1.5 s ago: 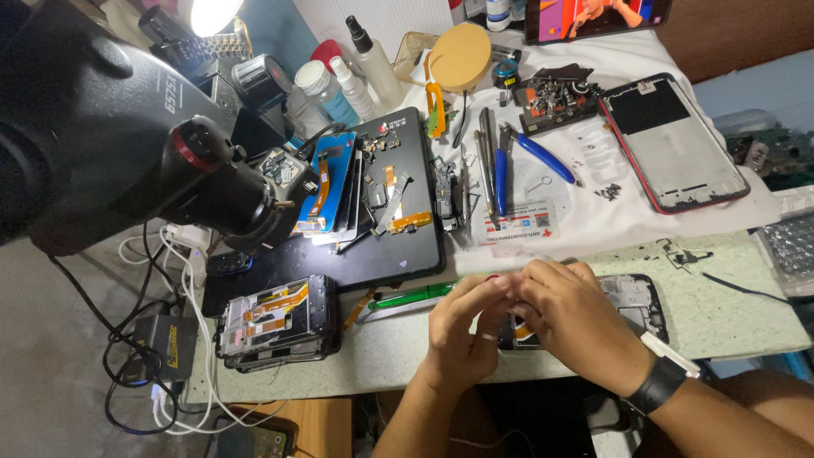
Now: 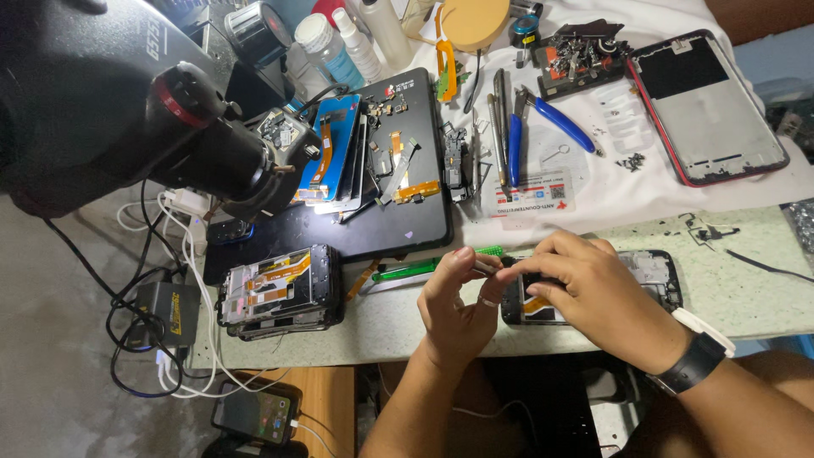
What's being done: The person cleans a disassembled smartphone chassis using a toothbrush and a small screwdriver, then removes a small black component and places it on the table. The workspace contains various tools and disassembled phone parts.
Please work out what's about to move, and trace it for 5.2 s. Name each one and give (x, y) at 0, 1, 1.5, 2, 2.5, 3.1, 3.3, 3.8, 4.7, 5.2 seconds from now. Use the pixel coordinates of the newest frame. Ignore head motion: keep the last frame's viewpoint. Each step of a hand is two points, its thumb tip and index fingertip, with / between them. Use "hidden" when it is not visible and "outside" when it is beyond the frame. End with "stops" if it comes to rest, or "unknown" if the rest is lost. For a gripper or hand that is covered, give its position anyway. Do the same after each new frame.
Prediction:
small screwdriver with red cap: (486, 265) (471, 295) (460, 292) (504, 299) (480, 291) (494, 285) (476, 292) (496, 293) (508, 296) (515, 291)
left hand: (508, 273)/(463, 253) (500, 296)/(444, 294) (487, 287)/(437, 291) (526, 301)/(501, 287) (505, 291)/(463, 283) (517, 287)/(486, 274) (506, 295)/(460, 280) (513, 292)/(483, 281) (511, 305)/(502, 287) (529, 293)/(501, 272)
right hand: (532, 294)/(509, 276) (541, 334)/(540, 248) (540, 335)/(541, 247) (542, 327)/(540, 245) (539, 328)/(540, 243) (537, 328)/(535, 245) (536, 326)/(536, 243) (536, 324)/(534, 243) (535, 327)/(534, 249) (522, 311)/(526, 302)

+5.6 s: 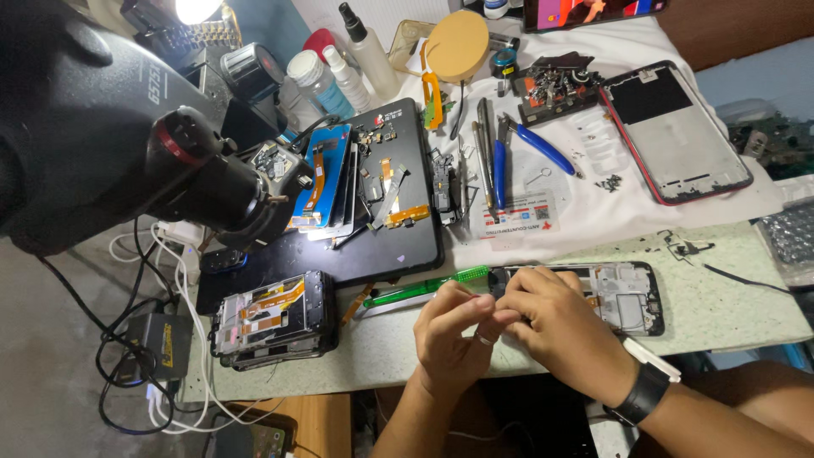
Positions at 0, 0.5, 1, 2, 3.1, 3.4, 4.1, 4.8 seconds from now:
small screwdriver with red cap: (500, 310) (495, 301) (481, 310) (480, 305) (478, 294) (459, 297) (468, 298) (468, 298)
left hand: (514, 310)/(486, 294) (494, 316)/(478, 299) (511, 308)/(477, 286) (508, 305)/(471, 284) (492, 303)/(468, 276) (481, 296)/(442, 284) (489, 298)/(456, 281) (489, 298)/(457, 284)
right hand: (503, 331)/(505, 320) (499, 325)/(511, 316) (505, 330)/(500, 319) (500, 325)/(501, 315) (507, 326)/(494, 302) stops

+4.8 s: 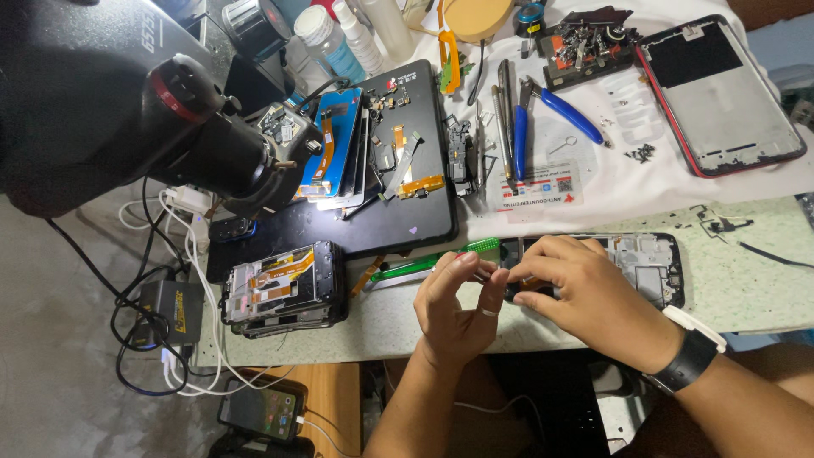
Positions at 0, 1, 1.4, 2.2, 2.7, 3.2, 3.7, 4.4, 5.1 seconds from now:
small screwdriver with red cap: (482, 271) (501, 271) (488, 270) (495, 273) (508, 274) (479, 269) (488, 267) (485, 270) (492, 273)
left hand: (504, 272)/(471, 256) (516, 282)/(495, 255) (511, 276)/(480, 252) (515, 276)/(489, 255) (516, 279)/(498, 259) (510, 274)/(472, 253) (510, 271)/(481, 246) (512, 272)/(478, 251) (518, 274)/(484, 256)
right hand: (518, 303)/(513, 279) (518, 299)/(514, 278) (518, 302)/(506, 281) (518, 302)/(510, 281) (520, 302)/(511, 282) (517, 300)/(502, 280) (518, 301)/(506, 280) (534, 307)/(509, 279) (532, 306)/(510, 278)

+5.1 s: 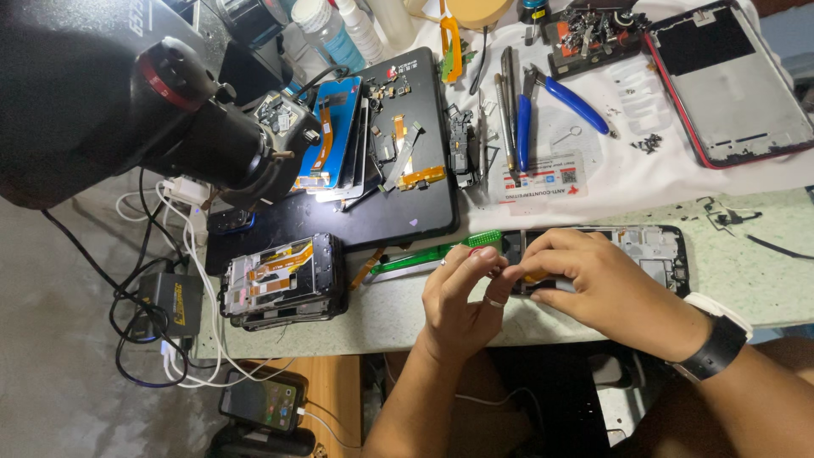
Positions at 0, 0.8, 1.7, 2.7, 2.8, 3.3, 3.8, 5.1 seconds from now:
small screwdriver with red cap: (495, 268) (508, 270) (488, 266) (504, 276) (509, 276) (519, 278) (514, 279) (483, 317)
left hand: (522, 269)/(487, 251) (521, 279)/(501, 261) (516, 268)/(481, 247) (531, 284)/(495, 264) (534, 282)/(500, 263) (536, 291)/(513, 263) (524, 286)/(498, 266) (511, 316)/(477, 320)
right hand: (535, 301)/(513, 273) (536, 302)/(521, 279) (536, 302)/(507, 274) (536, 298)/(518, 268) (532, 297)/(526, 281) (530, 298)/(525, 282) (537, 297)/(520, 260) (545, 306)/(538, 240)

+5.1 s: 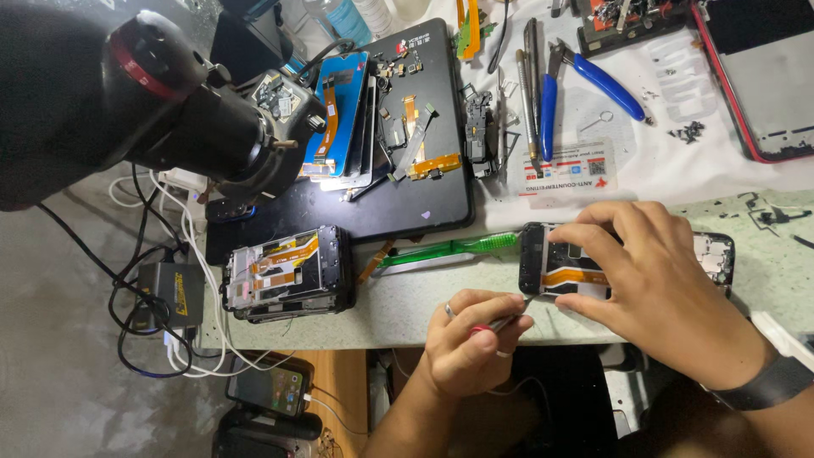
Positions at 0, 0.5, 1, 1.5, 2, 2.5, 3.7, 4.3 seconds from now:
black smartphone chassis with orange flex cable: (627, 265) (627, 267) (732, 229) (757, 226) (755, 225) (634, 268) (563, 200) (502, 264)
small screwdriver with red cap: (501, 321) (497, 294) (457, 278) (469, 276) (474, 278) (512, 304) (623, 301) (415, 271)
left hand: (529, 318)/(497, 327) (527, 303)/(472, 288) (480, 285)/(413, 264) (497, 281)/(436, 265) (499, 282)/(439, 270) (553, 294)/(553, 267) (625, 267)/(611, 251) (438, 254)/(431, 258)
right hand: (564, 305)/(559, 236) (563, 306)/(554, 237) (642, 265)/(687, 168) (660, 262)/(703, 162) (657, 263)/(689, 171) (579, 287)/(616, 205) (654, 193)/(608, 177) outside/(783, 119)

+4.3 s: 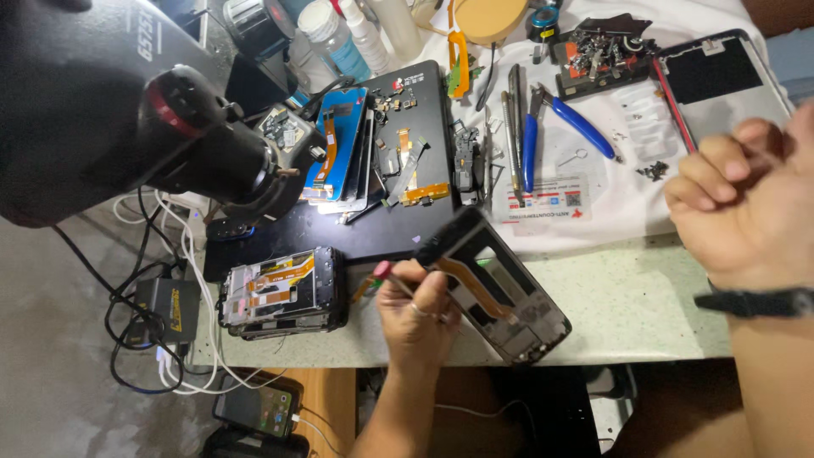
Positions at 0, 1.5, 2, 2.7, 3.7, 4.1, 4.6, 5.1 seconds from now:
black smartphone chassis with orange flex cable: (493, 288) (561, 300) (599, 301) (598, 293) (607, 305) stops
small screwdriver with red cap: (410, 293) (436, 297) (429, 298) (426, 302) (436, 265) stops
silver metal tweezers: (422, 285) (422, 285) (422, 285) (422, 285) hidden hidden (440, 296) (440, 299)
left hand: (432, 276)/(425, 280) (468, 279)/(465, 279) (448, 269)/(446, 266) (414, 267)/(434, 283) (444, 274)/(453, 255) (443, 295)/(451, 283) (451, 304)/(457, 288) (446, 299)/(448, 286)
right hand: (809, 114)/(753, 158) (536, 336)/(526, 240) (571, 340)/(548, 267) (572, 339)/(560, 263) (578, 283)/(603, 281) (532, 323)/(531, 292) (512, 324)/(484, 284) (528, 341)/(510, 286)

